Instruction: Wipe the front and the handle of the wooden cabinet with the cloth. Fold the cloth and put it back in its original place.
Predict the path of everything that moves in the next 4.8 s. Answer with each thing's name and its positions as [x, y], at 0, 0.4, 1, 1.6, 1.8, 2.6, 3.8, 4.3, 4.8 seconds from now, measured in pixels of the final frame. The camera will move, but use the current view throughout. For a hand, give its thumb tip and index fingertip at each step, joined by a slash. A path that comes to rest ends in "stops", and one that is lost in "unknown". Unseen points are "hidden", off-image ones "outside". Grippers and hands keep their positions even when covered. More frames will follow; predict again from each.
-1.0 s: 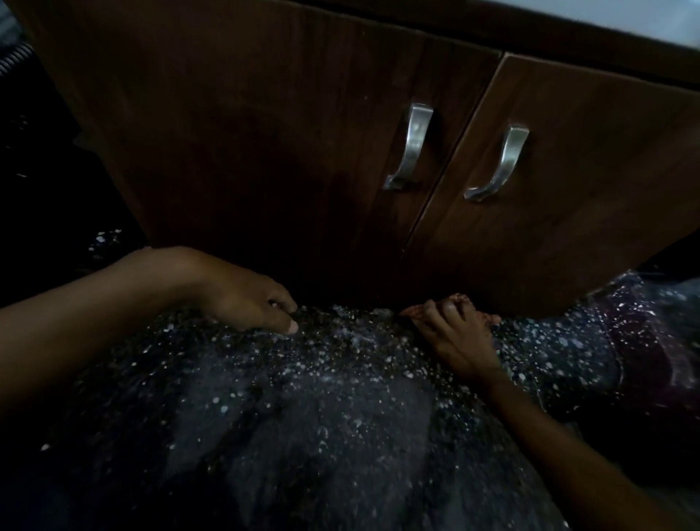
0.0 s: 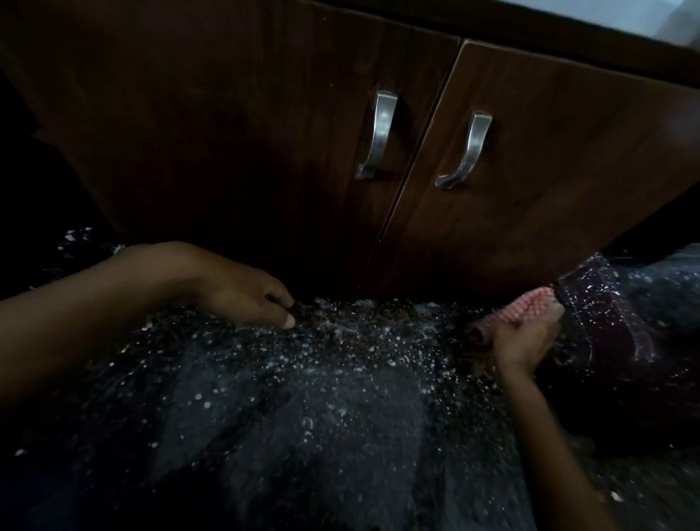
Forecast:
red checkered cloth: [516, 313] [344, 297] [117, 35] [169, 245] [239, 285] [398, 331] outside hidden hidden
right hand: [512, 320]/[538, 309] [352, 303]/[364, 259] [161, 67]/[146, 10] [125, 269]/[114, 249] [192, 318]/[199, 308] [399, 311]/[407, 279] outside unknown

